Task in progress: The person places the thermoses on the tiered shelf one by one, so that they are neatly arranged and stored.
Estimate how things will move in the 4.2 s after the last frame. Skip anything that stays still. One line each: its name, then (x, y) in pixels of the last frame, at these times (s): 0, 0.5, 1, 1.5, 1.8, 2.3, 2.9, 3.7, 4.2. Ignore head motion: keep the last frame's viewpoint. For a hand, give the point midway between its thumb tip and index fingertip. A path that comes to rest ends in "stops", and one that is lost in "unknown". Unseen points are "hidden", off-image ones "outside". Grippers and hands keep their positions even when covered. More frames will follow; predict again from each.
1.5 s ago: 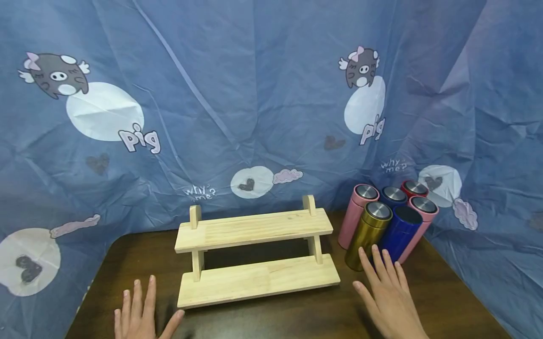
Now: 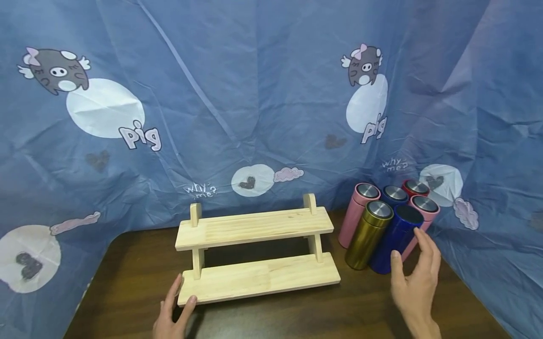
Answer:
right hand: (396, 236) (415, 220) (423, 204) (415, 205) (418, 204) (418, 205) (422, 206) (432, 209) (435, 210)

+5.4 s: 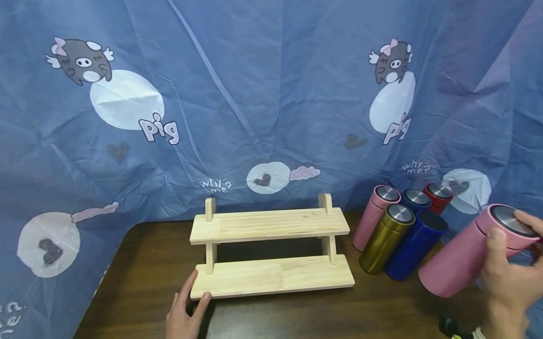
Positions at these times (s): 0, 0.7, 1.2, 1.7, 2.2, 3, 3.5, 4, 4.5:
pink thermos with silver cap: (471, 252) (402, 256) (362, 252) (328, 234) (306, 218) (267, 206) (246, 196) (235, 191) (230, 191)
right hand: (495, 220) (414, 218) (365, 220) (330, 201) (307, 184) (265, 172) (242, 164) (229, 161) (225, 160)

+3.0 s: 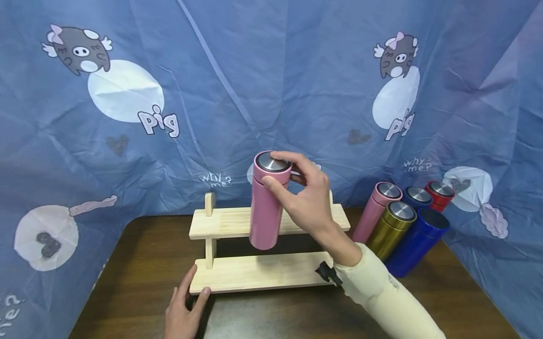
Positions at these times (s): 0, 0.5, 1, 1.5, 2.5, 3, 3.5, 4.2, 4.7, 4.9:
pink thermos with silver cap: (268, 202) (247, 192) (236, 186) (231, 187) stops
right hand: (266, 167) (243, 159) (230, 156) (225, 155) (220, 158) (229, 161) (248, 173) (290, 190) (319, 202) (335, 205)

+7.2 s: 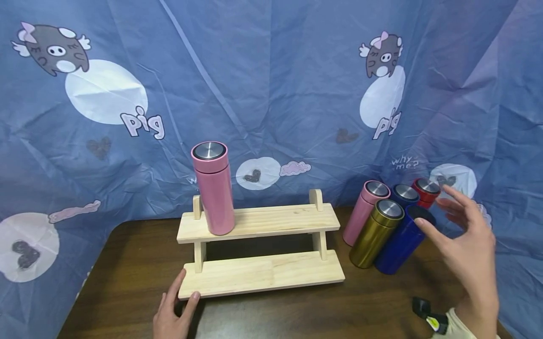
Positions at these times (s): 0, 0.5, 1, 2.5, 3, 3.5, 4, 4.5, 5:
blue thermos with black cap: (404, 241) (404, 241) (404, 241) (405, 241) (413, 242) (425, 234) (422, 235) (405, 232) (367, 231)
right hand: (419, 202) (408, 209) (404, 211) (402, 215) (410, 215) (428, 208) (431, 207) (416, 204) (376, 203)

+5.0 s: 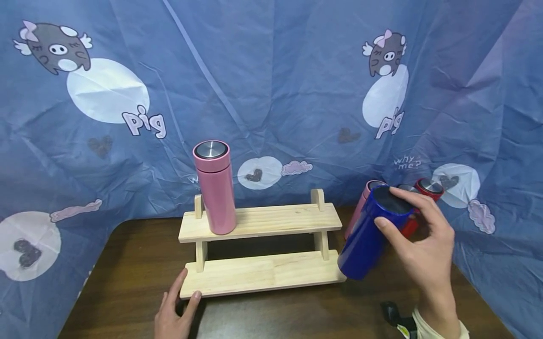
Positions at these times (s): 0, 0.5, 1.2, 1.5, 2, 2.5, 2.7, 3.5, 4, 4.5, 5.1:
blue thermos with black cap: (373, 233) (348, 223) (321, 203) (310, 198) (289, 189) (277, 185) (275, 185) stops
right hand: (378, 203) (349, 191) (321, 171) (308, 165) (287, 157) (273, 153) (271, 153) (269, 154) (271, 153) (285, 161) (303, 181)

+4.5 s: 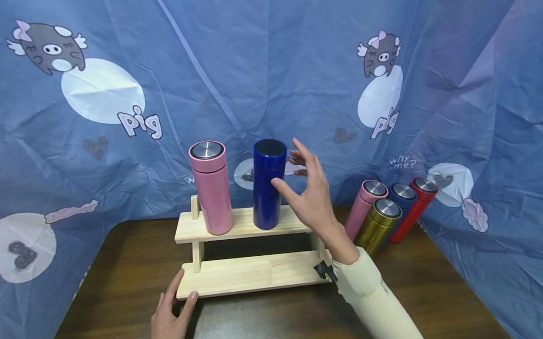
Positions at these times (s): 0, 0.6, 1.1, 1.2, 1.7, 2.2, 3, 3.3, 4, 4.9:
right hand: (281, 161) (299, 181) (322, 196) (328, 200) (349, 215) (379, 207) (377, 209) (372, 211) (372, 211) (386, 206)

